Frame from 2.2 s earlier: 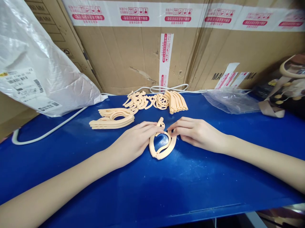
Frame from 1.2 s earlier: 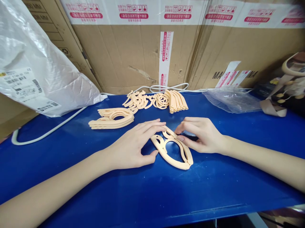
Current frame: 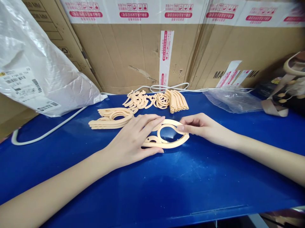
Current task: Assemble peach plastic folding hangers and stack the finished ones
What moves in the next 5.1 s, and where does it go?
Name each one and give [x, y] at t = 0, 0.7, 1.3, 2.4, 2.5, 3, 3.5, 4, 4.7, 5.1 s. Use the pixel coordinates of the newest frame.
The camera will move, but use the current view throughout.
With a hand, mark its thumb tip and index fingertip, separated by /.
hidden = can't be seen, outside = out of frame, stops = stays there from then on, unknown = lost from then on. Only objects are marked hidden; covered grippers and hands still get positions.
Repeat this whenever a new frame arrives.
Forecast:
folded peach plastic hanger: [164, 134] [165, 136] [158, 129] [114, 113] stops
left hand: [163, 150]/[166, 120] [165, 160]/[168, 121] [159, 143]/[163, 110] [113, 120]/[115, 103] [113, 121]/[114, 104] [114, 122]/[115, 103] [116, 124]/[116, 100] stops
right hand: [177, 128]/[186, 136] [176, 130]/[182, 138] [184, 112]/[175, 128] [176, 139]/[169, 133] stops

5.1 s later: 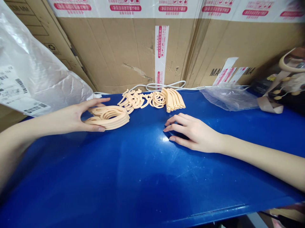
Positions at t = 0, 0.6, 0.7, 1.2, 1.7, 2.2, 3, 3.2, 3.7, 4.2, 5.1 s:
left hand: [108, 126]/[108, 100] [102, 126]/[103, 97] [100, 126]/[101, 97] [100, 128]/[103, 99] [102, 128]/[104, 99] [86, 121]/[93, 105] [93, 112]/[94, 111] [94, 112]/[94, 111] [93, 114]/[94, 110] [93, 112]/[93, 112] [92, 113]/[95, 107]

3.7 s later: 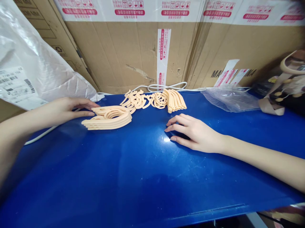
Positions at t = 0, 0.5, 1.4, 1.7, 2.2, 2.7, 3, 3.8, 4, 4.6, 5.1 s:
left hand: [97, 113]/[98, 110] [97, 112]/[96, 112] [97, 112]/[98, 107] [116, 120]/[116, 101] [121, 127]/[123, 105] [121, 126]/[123, 106] [121, 127]/[122, 104] [119, 126]/[119, 102] [108, 109]/[112, 99] [98, 113]/[98, 111] [98, 115]/[99, 110]

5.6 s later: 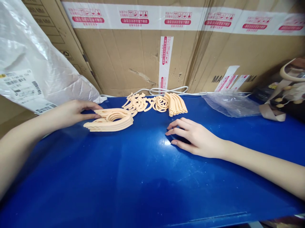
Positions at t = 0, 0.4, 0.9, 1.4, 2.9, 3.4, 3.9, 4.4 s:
left hand: [102, 115]/[102, 113] [101, 117]/[103, 110] [102, 116]/[105, 109] [102, 116]/[103, 107] [89, 130]/[89, 125] [95, 133]/[91, 127] unknown

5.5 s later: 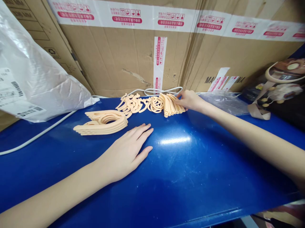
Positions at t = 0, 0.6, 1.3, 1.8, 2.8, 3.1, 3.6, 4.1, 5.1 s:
pair of curved peach hanger arms: [179, 103] [162, 143] [159, 141] [159, 141] [160, 140] [162, 142] stops
peach plastic hanger hook: hidden hidden hidden hidden hidden hidden hidden [154, 94] [145, 129]
left hand: [151, 148]/[154, 131] [154, 148]/[154, 136] [149, 143]/[146, 138] [139, 97]/[131, 97] [144, 98]/[135, 95] [157, 100]/[151, 101] [155, 101]/[151, 100] [151, 98]/[147, 106] [143, 99]/[135, 96]
right hand: [174, 101]/[175, 101] [170, 149]/[161, 141] [160, 122]/[159, 120] [170, 153]/[161, 130] [171, 146]/[164, 137] [171, 146]/[165, 138] [171, 147]/[165, 137] [171, 147]/[165, 138] [171, 150]/[166, 139]

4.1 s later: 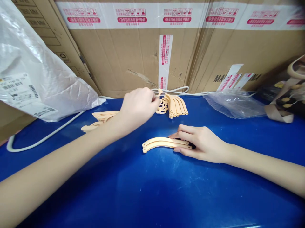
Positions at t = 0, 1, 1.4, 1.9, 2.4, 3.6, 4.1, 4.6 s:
peach plastic hanger hook: [159, 94] [149, 131] [149, 131] [149, 131] [149, 131] [145, 137] [140, 139] [136, 135]
forked peach hanger center piece: hidden [137, 108] [138, 108] [158, 112] [173, 127] stops
left hand: [155, 99]/[152, 107] [148, 100]/[139, 97] [144, 101]/[140, 100] [168, 105]/[161, 106] [173, 120]/[171, 120] [146, 135]/[146, 137] [139, 140]/[125, 148] [137, 136]/[127, 147]
right hand: [176, 151]/[170, 140] [176, 154]/[170, 141] [177, 157]/[171, 140] [189, 120]/[184, 111] [182, 126]/[179, 121] [183, 129]/[177, 125] [178, 142]/[174, 139] [177, 147]/[173, 142]

